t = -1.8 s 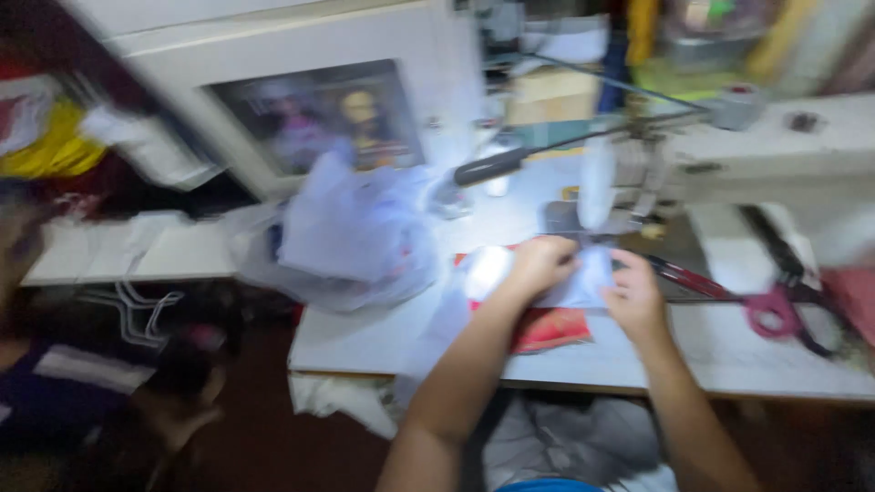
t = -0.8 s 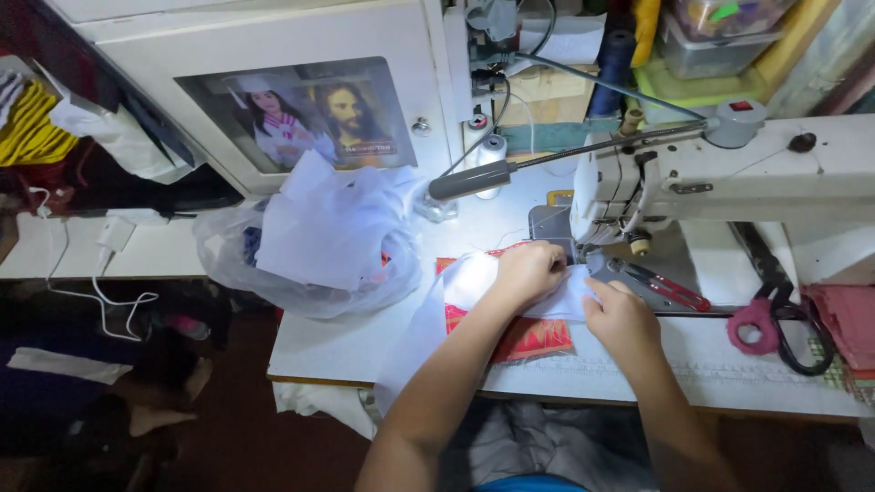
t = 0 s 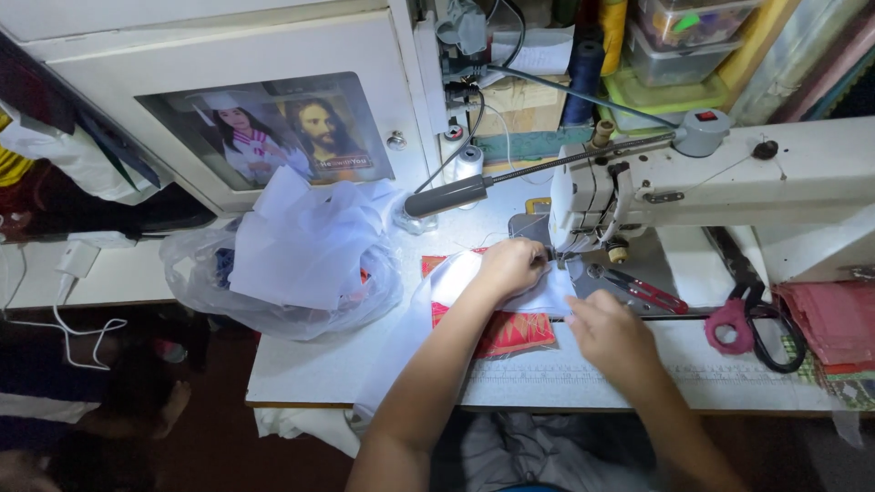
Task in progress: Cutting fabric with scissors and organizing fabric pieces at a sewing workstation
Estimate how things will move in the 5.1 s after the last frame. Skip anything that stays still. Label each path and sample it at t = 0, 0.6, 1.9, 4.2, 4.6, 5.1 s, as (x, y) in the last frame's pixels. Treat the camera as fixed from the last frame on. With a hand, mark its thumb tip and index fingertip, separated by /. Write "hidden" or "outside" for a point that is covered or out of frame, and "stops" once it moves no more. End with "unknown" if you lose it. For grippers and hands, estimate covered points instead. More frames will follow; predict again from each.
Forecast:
left hand: (541, 266)/(543, 263) (543, 267)/(541, 257) (545, 298)/(545, 287) (546, 305)/(547, 296) stops
right hand: (576, 315)/(568, 301) (566, 327)/(565, 309) (587, 323)/(576, 313) (792, 221)/(792, 202) (586, 325)/(579, 312) (583, 325)/(576, 311)

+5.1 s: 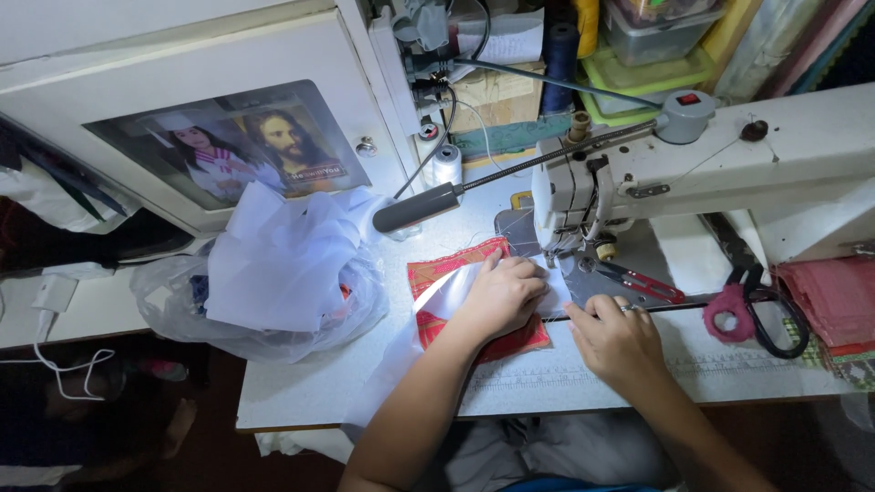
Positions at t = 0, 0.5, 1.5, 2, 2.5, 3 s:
white fabric strip: (448, 291) (449, 294) (449, 289) (443, 280) (441, 272) (438, 269)
left hand: (540, 301)/(540, 293) (538, 302)/(538, 300) (533, 291)/(537, 289) (535, 275)/(535, 272) (528, 260)/(534, 253) (523, 245)/(523, 212)
right hand: (578, 322)/(570, 308) (573, 323)/(564, 311) (562, 309)/(566, 304) (566, 299)/(560, 284) (569, 296)/(558, 277) (567, 296)/(561, 278)

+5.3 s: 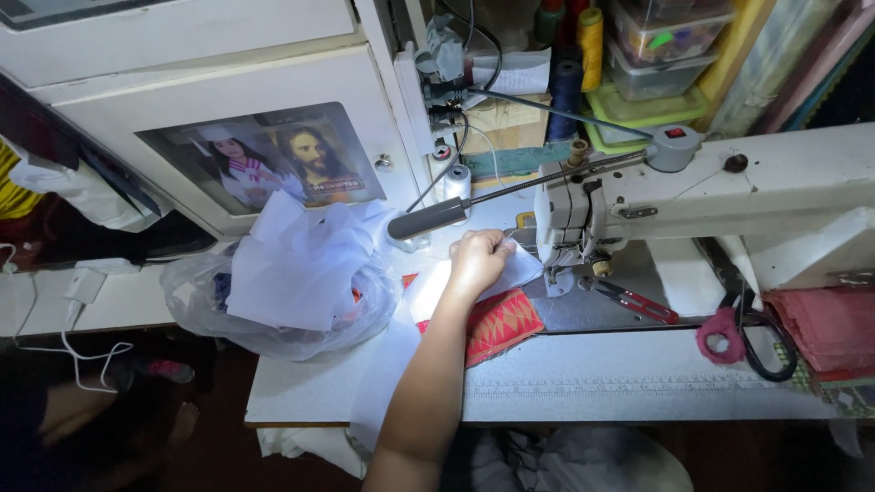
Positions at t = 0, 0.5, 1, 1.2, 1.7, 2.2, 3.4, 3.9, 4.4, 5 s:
white fabric strip: (427, 291) (408, 301) (391, 325) (388, 330) stops
red thread snips: (633, 301) (633, 301) (633, 301) (628, 296) (585, 292) (524, 304) (656, 305) stops
left hand: (509, 248)/(506, 255) (482, 237)/(479, 247) (450, 291)/(447, 306) (452, 299)/(452, 310) (461, 308)/(458, 316) (459, 312)/(457, 321) (453, 300)/(451, 311) stops

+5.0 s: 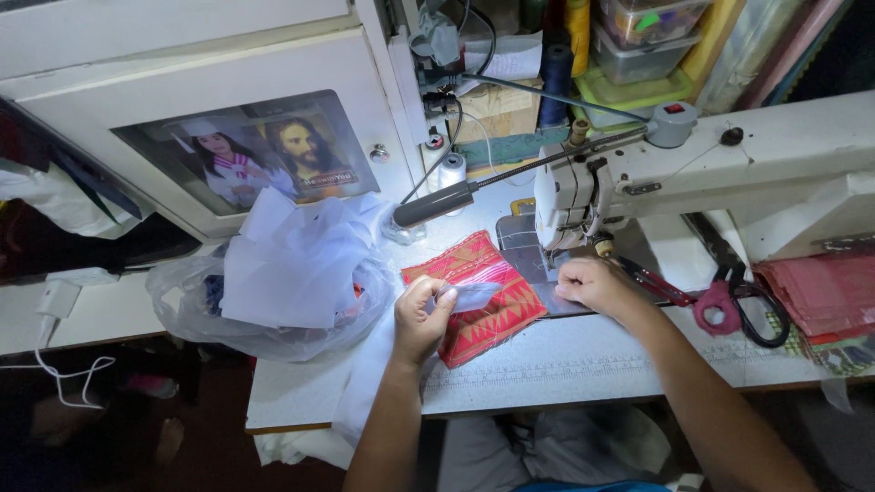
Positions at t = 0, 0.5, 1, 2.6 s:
right hand: (558, 291)/(572, 294) (562, 297)/(571, 302) (539, 289)/(537, 270) (572, 275)/(568, 255)

